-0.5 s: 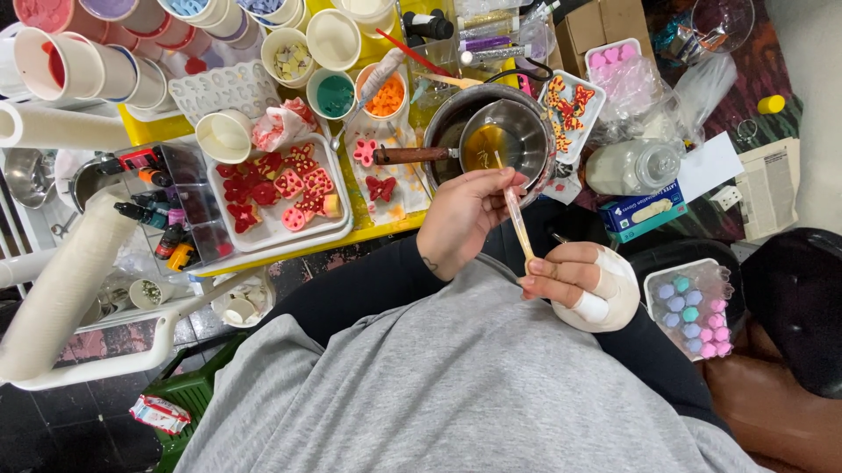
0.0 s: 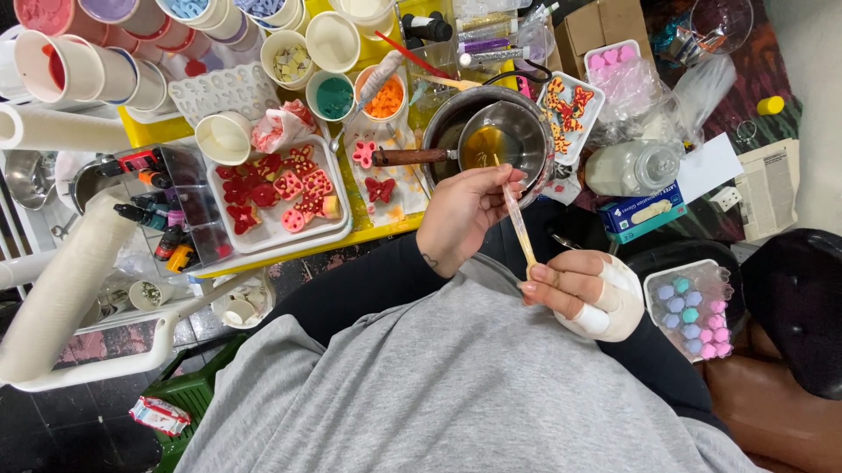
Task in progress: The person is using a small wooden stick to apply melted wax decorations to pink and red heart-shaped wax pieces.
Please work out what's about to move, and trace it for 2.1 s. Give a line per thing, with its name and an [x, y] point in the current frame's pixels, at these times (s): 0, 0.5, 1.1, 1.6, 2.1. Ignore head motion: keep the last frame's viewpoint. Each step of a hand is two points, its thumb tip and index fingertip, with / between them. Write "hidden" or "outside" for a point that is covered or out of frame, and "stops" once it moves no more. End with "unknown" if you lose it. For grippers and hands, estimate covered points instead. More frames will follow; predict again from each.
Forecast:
small wooden stick: [517, 218] [517, 222] [523, 210] [527, 198] [524, 193]
left hand: [502, 165]/[517, 173] [501, 158]/[518, 166] [508, 187]/[536, 184] [523, 197]/[547, 200] [523, 202]/[547, 201]
right hand: [519, 285]/[525, 281] [517, 291]/[517, 285] [515, 268]/[526, 266] [524, 250]/[539, 250] [522, 244]/[537, 245]

